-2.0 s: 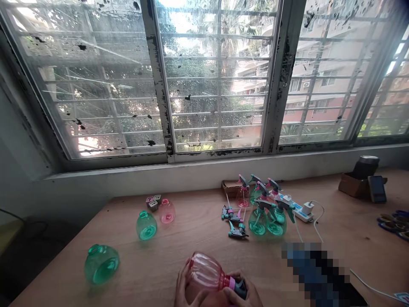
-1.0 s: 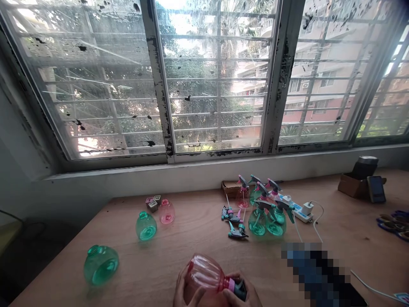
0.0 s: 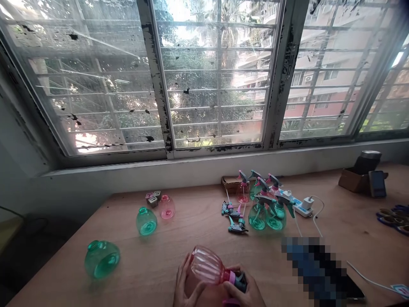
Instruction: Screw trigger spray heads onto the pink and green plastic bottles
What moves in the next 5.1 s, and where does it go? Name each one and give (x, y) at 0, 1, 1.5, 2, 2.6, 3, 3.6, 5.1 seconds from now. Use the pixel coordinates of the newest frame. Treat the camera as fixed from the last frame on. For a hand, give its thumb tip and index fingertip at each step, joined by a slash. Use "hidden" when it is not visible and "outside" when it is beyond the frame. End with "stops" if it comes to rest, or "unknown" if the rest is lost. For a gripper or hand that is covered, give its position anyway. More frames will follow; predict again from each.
right hand: (226, 283)/(227, 275) (227, 281)/(229, 274) (227, 283)/(228, 275) (226, 283)/(228, 273) (229, 285)/(229, 276) (228, 292)/(229, 279) (228, 290)/(228, 280) (229, 288)/(230, 279)

